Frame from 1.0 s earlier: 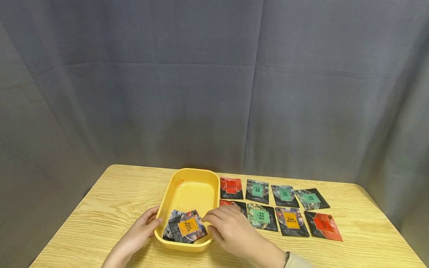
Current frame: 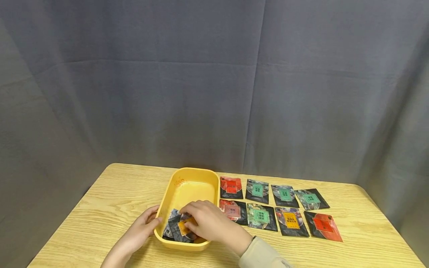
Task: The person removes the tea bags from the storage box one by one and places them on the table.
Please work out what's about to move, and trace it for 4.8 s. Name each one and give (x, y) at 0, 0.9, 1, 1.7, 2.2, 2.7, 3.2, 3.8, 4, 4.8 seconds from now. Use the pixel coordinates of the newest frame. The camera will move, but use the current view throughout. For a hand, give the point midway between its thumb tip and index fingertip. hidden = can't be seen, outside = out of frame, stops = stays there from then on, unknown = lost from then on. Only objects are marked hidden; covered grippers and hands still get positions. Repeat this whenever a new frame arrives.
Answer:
black tea bag with orange label: (186, 227) (185, 226) (186, 225) (184, 227) (182, 230) (187, 221) (202, 222) (233, 223) (238, 226) (231, 242)
right hand: (185, 214) (186, 217) (185, 216) (185, 215) (185, 220) (190, 217) (207, 219) (234, 218) (236, 221) (234, 238)

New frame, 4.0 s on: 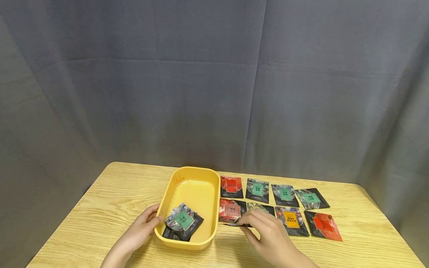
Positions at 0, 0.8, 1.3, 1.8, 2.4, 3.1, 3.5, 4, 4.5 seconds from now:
black tea bag with orange label: (238, 225) (230, 241) (229, 240) (229, 242) (228, 241) (234, 239) stops
right hand: (236, 221) (234, 236) (230, 241) (228, 242) (227, 238) (215, 228) (203, 225) (191, 221) (184, 215)

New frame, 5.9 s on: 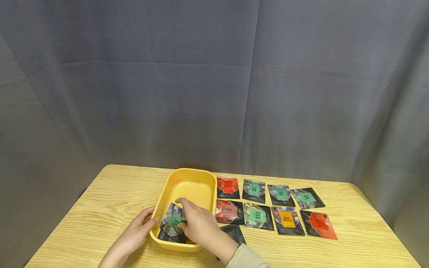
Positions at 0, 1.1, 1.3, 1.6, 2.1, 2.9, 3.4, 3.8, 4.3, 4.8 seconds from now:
black tea bag with green label: (175, 222) (184, 218) (192, 227) (211, 229) (235, 227) (258, 235) (260, 241) (257, 244) stops
right hand: (180, 209) (190, 213) (197, 220) (215, 224) (241, 224) (260, 229) (261, 241) (258, 248) stops

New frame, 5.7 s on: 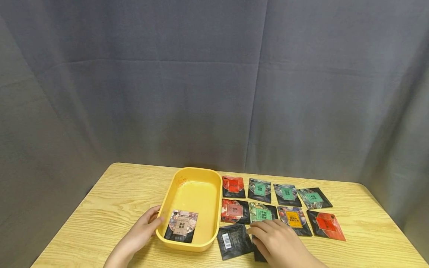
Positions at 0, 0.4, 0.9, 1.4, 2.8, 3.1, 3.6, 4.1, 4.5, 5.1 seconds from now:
black tea bag with beige label: (181, 226) (181, 226) (181, 226) (181, 226) (180, 226) (180, 226) (181, 225) (181, 223) (184, 217) (196, 225)
right hand: (248, 230) (235, 220) (210, 221) (195, 218) (187, 217) (187, 216) (188, 213) (186, 211) (189, 207) (199, 220)

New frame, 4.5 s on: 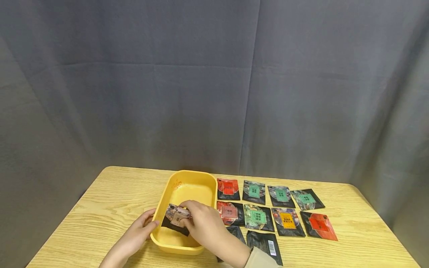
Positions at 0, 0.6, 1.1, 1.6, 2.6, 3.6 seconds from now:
black tea bag with beige label: (178, 220) (191, 228) (211, 247) (239, 250) (284, 250) (298, 250)
right hand: (183, 210) (194, 222) (219, 238) (244, 242) (285, 245) (293, 253)

